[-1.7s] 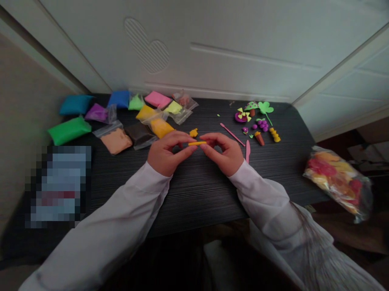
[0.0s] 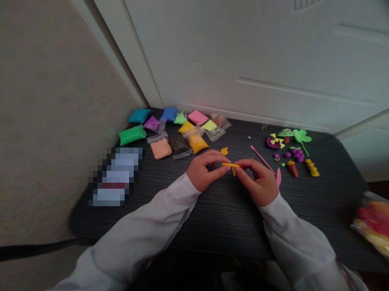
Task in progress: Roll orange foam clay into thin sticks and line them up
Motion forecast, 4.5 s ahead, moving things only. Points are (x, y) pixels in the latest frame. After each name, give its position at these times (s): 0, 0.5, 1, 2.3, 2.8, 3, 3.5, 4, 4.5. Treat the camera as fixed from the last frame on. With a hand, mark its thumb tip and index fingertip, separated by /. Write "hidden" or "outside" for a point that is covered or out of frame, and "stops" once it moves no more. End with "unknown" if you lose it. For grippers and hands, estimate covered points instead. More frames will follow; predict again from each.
orange clay stick: (230, 165) (230, 167) (230, 171) (225, 167) (225, 169) (226, 173) (226, 163) (225, 173) (224, 172)
left hand: (229, 170)/(231, 164) (229, 167)/(230, 160) (230, 170)/(232, 161) (227, 165)/(228, 157) (229, 166)/(229, 159) (230, 167)/(231, 162) (227, 164)/(226, 155) (226, 172)/(230, 170) (221, 171)/(226, 164)
right hand: (236, 171)/(234, 166) (234, 173)/(231, 166) (233, 177)/(229, 168) (236, 179)/(229, 160) (237, 175)/(232, 159) (234, 175)/(229, 167) (238, 171)/(236, 162) (245, 163)/(242, 158) (240, 173)/(232, 161)

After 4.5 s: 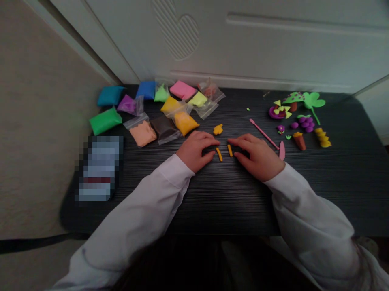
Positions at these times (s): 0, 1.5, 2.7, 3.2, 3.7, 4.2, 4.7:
orange clay stick: (219, 154) (225, 149) (228, 156) (229, 157) (226, 151) (224, 149) (222, 145)
left hand: (215, 152)/(221, 144) (226, 159)/(226, 141) (224, 153)/(227, 149) (224, 156)/(227, 152) (224, 155)/(226, 148) (222, 152)/(225, 144) (219, 146)/(221, 139)
right hand: (237, 154)/(228, 141) (233, 153)/(229, 140) (229, 156)/(224, 159) (228, 156)/(224, 160) (228, 155)/(224, 159) stops

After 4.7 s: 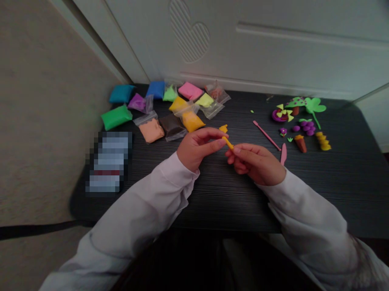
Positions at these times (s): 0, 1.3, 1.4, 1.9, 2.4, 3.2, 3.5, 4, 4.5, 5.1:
left hand: (225, 144)/(227, 137) (229, 143)/(230, 143) (229, 145)/(230, 145) (231, 149)/(232, 147) (232, 150)/(232, 146) (232, 151)/(232, 146) (232, 152)/(232, 147) (232, 152)/(232, 146) (233, 152)/(232, 147) (228, 143)/(229, 141)
right hand: (233, 150)/(227, 155) (237, 153)/(235, 144) (236, 154)/(234, 144) (235, 154)/(233, 145) (235, 155)/(232, 146) (236, 155)/(232, 147) (235, 155)/(232, 147) (235, 155)/(232, 147) (235, 155)/(231, 147) (241, 149)/(238, 142)

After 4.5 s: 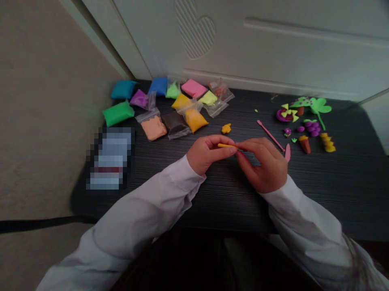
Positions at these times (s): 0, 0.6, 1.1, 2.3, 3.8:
orange clay stick: (227, 146) (238, 142) (238, 145) (236, 145) (238, 141)
left hand: (237, 152)/(236, 146) (233, 142)/(234, 141) (235, 146)/(236, 144) (236, 146)/(236, 144) (232, 142)/(233, 138)
right hand: (239, 155)/(236, 147) (245, 149)/(243, 142) (242, 151)/(239, 143) (241, 152)/(237, 144) (244, 150)/(242, 141)

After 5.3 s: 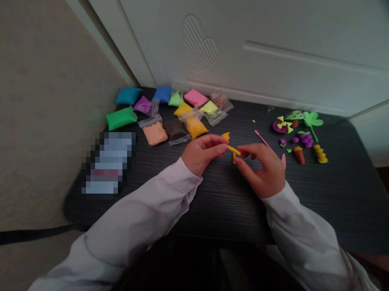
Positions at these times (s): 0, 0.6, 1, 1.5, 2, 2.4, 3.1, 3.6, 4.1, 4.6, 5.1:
orange clay stick: (233, 150) (235, 173) (247, 160) (240, 161) stops
orange clay lump: (226, 136) (226, 136) (226, 136) (226, 136) (227, 138) (225, 131) (235, 144) (237, 150) (225, 135) (230, 138) (228, 135)
small orange clay piece: hidden hidden hidden hidden hidden hidden hidden hidden (234, 217) (269, 157) (269, 150)
left hand: (230, 147)/(228, 143) (236, 167)/(240, 147) (232, 152)/(233, 146) (221, 140)/(222, 139) (231, 141)/(233, 137) (225, 131)/(225, 128) (238, 149)/(235, 141) (239, 154)/(234, 151) (230, 137)/(225, 136) (228, 135)/(230, 133) (225, 133)/(228, 130)
right hand: (240, 161)/(239, 149) (237, 171)/(229, 162) (250, 157)/(246, 152) (243, 156)/(239, 154) (246, 155)/(238, 153) (245, 155)/(236, 154) (241, 154)/(237, 141) (239, 155)/(236, 151) (238, 212)/(232, 211) (260, 162)/(271, 158) (274, 143)/(265, 142)

